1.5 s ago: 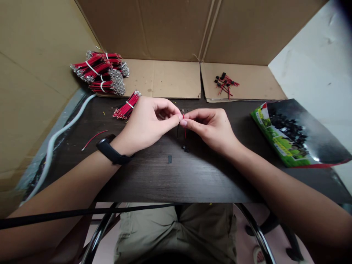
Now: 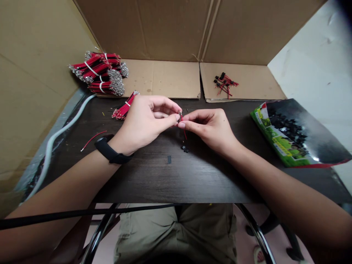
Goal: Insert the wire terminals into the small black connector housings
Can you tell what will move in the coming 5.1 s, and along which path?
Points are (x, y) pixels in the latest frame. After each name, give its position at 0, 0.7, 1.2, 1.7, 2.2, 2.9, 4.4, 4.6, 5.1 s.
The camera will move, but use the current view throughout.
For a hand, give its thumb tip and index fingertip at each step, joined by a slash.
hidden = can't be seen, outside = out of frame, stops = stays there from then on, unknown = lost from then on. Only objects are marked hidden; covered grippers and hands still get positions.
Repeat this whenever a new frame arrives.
red wire with metal terminals: (184, 129) (185, 131) (187, 130) (189, 127) (185, 117) hidden (186, 125) stops
small black connector housing: (183, 147) (183, 147) (183, 147) (183, 147) (183, 147) (183, 147) (179, 125) (179, 126) (177, 123)
left hand: (183, 118)/(183, 113) (186, 120)/(185, 118) (186, 119)/(186, 119) (186, 116)/(185, 115) (186, 113)/(183, 112) (186, 113)/(184, 113) (180, 129)/(181, 125) (181, 129)/(181, 125) (182, 129)/(176, 122)
right hand: (174, 126)/(179, 123) (174, 125)/(180, 126) (177, 124)/(179, 123) (177, 122)/(179, 121) (178, 121)/(181, 119) (181, 116)/(185, 117) (182, 127)/(187, 129) stops

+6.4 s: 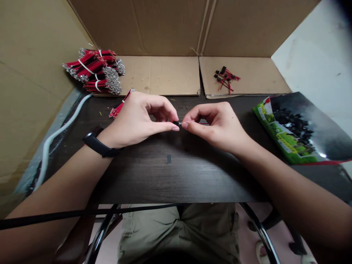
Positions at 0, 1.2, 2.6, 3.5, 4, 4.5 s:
red wire with metal terminals: (182, 124) (183, 114) (183, 116) (183, 110) (228, 80) hidden
black wire with metal terminals: hidden hidden hidden (183, 109) (228, 78) hidden
small black connector housing: (177, 124) (179, 113) (178, 116) (171, 109) (224, 72) hidden
left hand: (180, 129)/(176, 124) (179, 120)/(180, 112) (182, 120)/(175, 118) (173, 112)/(172, 105) (173, 106)/(172, 104) (172, 102)/(170, 105)
right hand: (182, 126)/(184, 129) (178, 114)/(185, 121) (177, 117)/(184, 122) (185, 109)/(187, 111) unknown

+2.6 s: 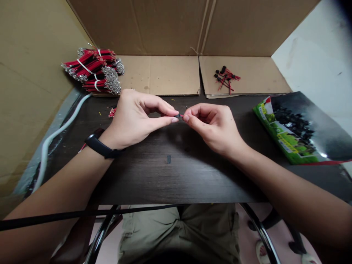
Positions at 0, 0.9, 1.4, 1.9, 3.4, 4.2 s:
red wire with metal terminals: (183, 116) (183, 110) (229, 79) hidden hidden hidden
black wire with metal terminals: hidden (183, 108) (229, 78) hidden hidden hidden
small black connector housing: (178, 116) (171, 108) (225, 71) hidden hidden hidden
handful of black connector housings: hidden hidden hidden hidden (250, 104) (187, 127)
left hand: (182, 120)/(175, 117) (173, 112)/(172, 105) (173, 106)/(172, 104) (172, 101)/(170, 105) (181, 130)/(186, 125) (175, 124)/(178, 124)
right hand: (177, 117)/(184, 122) (185, 109)/(187, 110) unknown

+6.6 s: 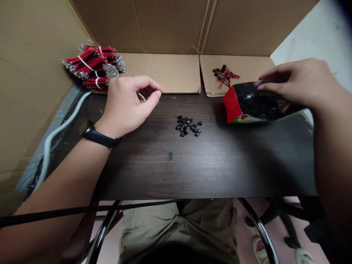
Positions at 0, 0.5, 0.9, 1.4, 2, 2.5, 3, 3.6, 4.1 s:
small banded bundle of red and black wires: hidden (130, 102) (134, 107) (140, 108) (139, 109) (137, 109) (136, 108) (136, 108) (128, 107)
red wire with metal terminals: hidden hidden hidden hidden hidden (168, 104) (167, 113) stops
left hand: (161, 93)/(163, 95) (137, 103)/(120, 92) (139, 116)/(136, 106) (143, 118)/(136, 111) (145, 119)/(136, 111) (141, 120)/(136, 108) (139, 117)/(133, 110) (139, 119)/(133, 111) (133, 116)/(128, 105)
right hand: (260, 88)/(262, 80) (215, 82)/(209, 87) (167, 110)/(159, 109) (161, 108)/(153, 107) (156, 112)/(151, 110) (177, 100)/(179, 93) (158, 104)/(153, 108) (154, 103)/(153, 109) (181, 86)/(181, 89)

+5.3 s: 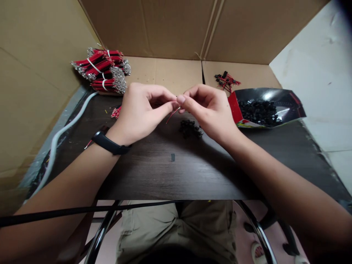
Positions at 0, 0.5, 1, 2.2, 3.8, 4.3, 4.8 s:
red wire with metal terminals: (172, 114) (172, 114) (172, 114) (192, 115) (195, 129) (192, 133) (189, 127)
black wire with metal terminals: (178, 98) (181, 100) (202, 117) (197, 120) (202, 129) (201, 129) (195, 124)
black wire with metal terminals: hidden hidden (154, 109) (143, 114) (143, 114) hidden hidden
left hand: (181, 104)/(181, 108) (185, 104)/(182, 106) (155, 109)/(150, 113) (193, 118)/(190, 119) unknown
right hand: (173, 99)/(183, 107) (179, 97)/(186, 103) (195, 104)/(200, 104) (189, 111)/(197, 111) (191, 115)/(197, 115) (190, 116)/(194, 115) (191, 114)/(193, 110)

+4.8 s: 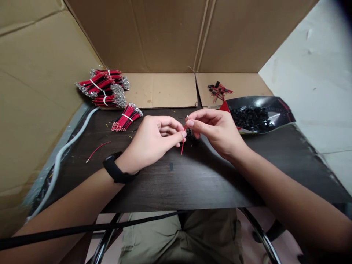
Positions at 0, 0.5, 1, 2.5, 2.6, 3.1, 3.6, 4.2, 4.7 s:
red wire with metal terminals: (184, 139) (183, 135) (184, 139) (188, 137) (191, 136) (185, 123) (185, 124) (194, 117) (194, 118)
black wire with metal terminals: (190, 135) (185, 129) hidden hidden hidden hidden hidden hidden hidden
left hand: (188, 136)/(187, 136) (187, 131)/(185, 131) (186, 134)/(185, 134) (187, 120)/(183, 121) (187, 121)/(183, 120) (186, 121)/(184, 119) (187, 120)/(184, 120) (178, 134)/(179, 131) (183, 134)/(183, 131)
right hand: (185, 126)/(187, 122) (183, 128)/(188, 124) (180, 130)/(183, 128) (179, 127)/(180, 127) (179, 127)/(181, 128) (182, 126)/(182, 127) (181, 126)/(182, 128) (192, 116)/(194, 122) (192, 118)/(194, 122)

